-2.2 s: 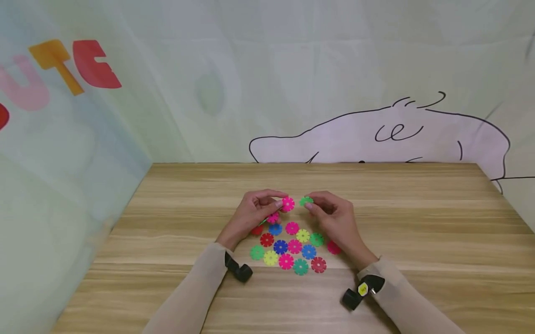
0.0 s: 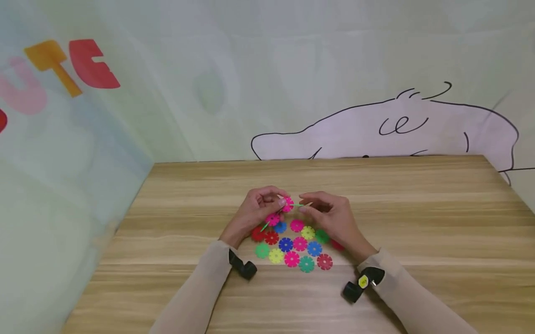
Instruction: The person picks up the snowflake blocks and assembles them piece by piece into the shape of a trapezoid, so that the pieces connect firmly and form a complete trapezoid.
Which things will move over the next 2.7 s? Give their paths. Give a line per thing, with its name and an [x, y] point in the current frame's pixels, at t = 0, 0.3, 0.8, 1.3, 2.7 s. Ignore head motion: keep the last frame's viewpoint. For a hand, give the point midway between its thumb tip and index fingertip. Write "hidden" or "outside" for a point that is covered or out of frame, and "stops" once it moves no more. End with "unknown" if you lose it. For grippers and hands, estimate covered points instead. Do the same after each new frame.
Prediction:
pink snowflake block: [337, 245] [337, 245] [337, 245] [339, 242] [336, 228]
right hand: [290, 203] [305, 207] [324, 226] [323, 234] [323, 227]

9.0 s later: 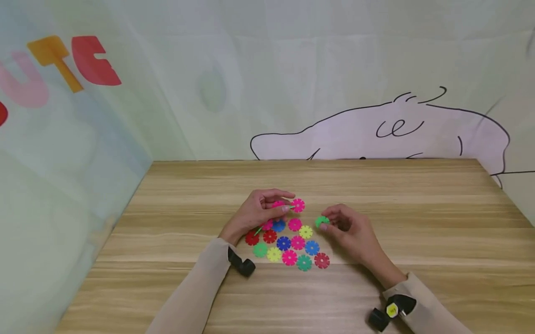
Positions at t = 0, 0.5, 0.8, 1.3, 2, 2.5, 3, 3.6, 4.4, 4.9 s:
green snowflake block: [322, 222] [320, 213] [313, 207] [311, 205] [303, 205] stops
yellow snowflake block: [306, 232] [306, 232] [306, 232] [306, 232] [306, 232] [306, 232] [306, 232] [309, 227] [319, 204] [316, 201]
right hand: [311, 221] [309, 210] [303, 204] [301, 206] [296, 205] [296, 202] [296, 221] [298, 220] [306, 202] [305, 196]

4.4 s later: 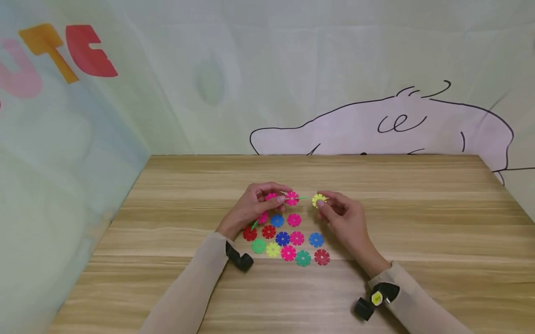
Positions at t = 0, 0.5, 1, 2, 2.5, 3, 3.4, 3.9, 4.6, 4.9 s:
linked chain of red, green, pink and brown snowflake blocks: [263, 218] [264, 219] [263, 220] [260, 235] [273, 259] [254, 257] [254, 255] [255, 258] [254, 262] [254, 264]
green snowflake block: [283, 195] [284, 196] [282, 195] [278, 212] [277, 227] [256, 224] [253, 223] [254, 226] [253, 229] [255, 231]
pink snowflake block: [292, 198] [293, 198] [291, 198] [288, 208] [284, 219] [263, 215] [259, 214] [260, 216] [260, 219] [261, 222]
green snowflake block: [303, 199] [304, 198] [302, 198] [296, 203] [291, 211] [268, 207] [264, 205] [265, 208] [266, 211] [268, 213]
yellow snowflake block: [319, 200] [316, 197] [311, 194] [303, 200] [297, 203] [276, 198] [269, 195] [271, 198] [273, 203] [275, 205]
pink snowflake block: [294, 220] [294, 220] [294, 220] [294, 220] [294, 220] [294, 220] [294, 220] [295, 208] [290, 202] [288, 203]
left hand: [278, 194] [279, 195] [279, 196] [282, 199] [278, 201] [264, 198] [259, 192] [262, 195] [263, 200] [265, 202]
right hand: [306, 198] [305, 192] [300, 190] [295, 195] [290, 199] [285, 201] [279, 213] [281, 208] [282, 203] [279, 203]

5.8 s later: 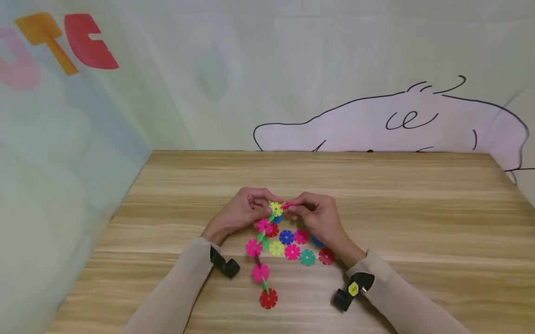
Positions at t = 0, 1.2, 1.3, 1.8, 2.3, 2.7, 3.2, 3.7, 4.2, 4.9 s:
light blue snowflake block: [317, 241] [317, 241] [317, 241] [317, 241] [317, 239] [321, 235] [319, 222] [304, 211] [302, 208] [299, 209]
right hand: [279, 205] [278, 203] [279, 202] [302, 217] [303, 231] [307, 227] [306, 217] [293, 205] [290, 202] [288, 203]

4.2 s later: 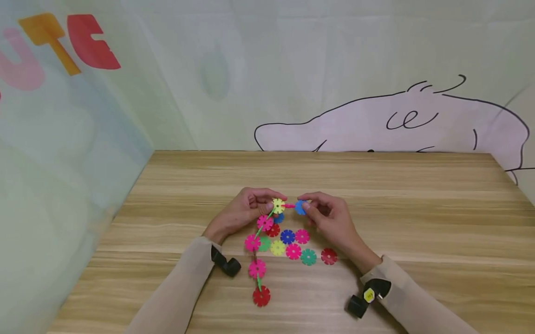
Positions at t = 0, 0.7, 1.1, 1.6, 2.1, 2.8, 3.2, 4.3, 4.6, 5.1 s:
linked chain of red, green, pink and brown snowflake blocks: [257, 269] [255, 270] [255, 272] [256, 281] [274, 302] [275, 291] stops
green snowflake block: [258, 233] [257, 234] [259, 235] [260, 244] [266, 263] [261, 257] stops
pink snowflake block: [265, 223] [265, 224] [266, 226] [267, 234] [270, 250] [262, 244] stops
green snowflake block: [271, 214] [271, 216] [272, 217] [273, 225] [272, 239] [262, 233] stops
yellow snowflake block: [278, 206] [278, 207] [279, 208] [279, 215] [274, 227] [263, 221] stops
pink snowflake block: [289, 206] [288, 207] [289, 208] [289, 212] [283, 220] [272, 213] [272, 213] [274, 214] stops
light blue snowflake block: [302, 207] [299, 208] [298, 208] [298, 207] [291, 213] [280, 206] [281, 207] [283, 209] stops
pink snowflake block: [302, 236] [302, 236] [302, 236] [302, 236] [302, 236] [302, 235] [305, 229] [298, 210] [296, 209] [296, 205]
right hand: [291, 202] [288, 202] [287, 202] [288, 201] [287, 202] [288, 227] [289, 222] [290, 212] [287, 212] [288, 206]

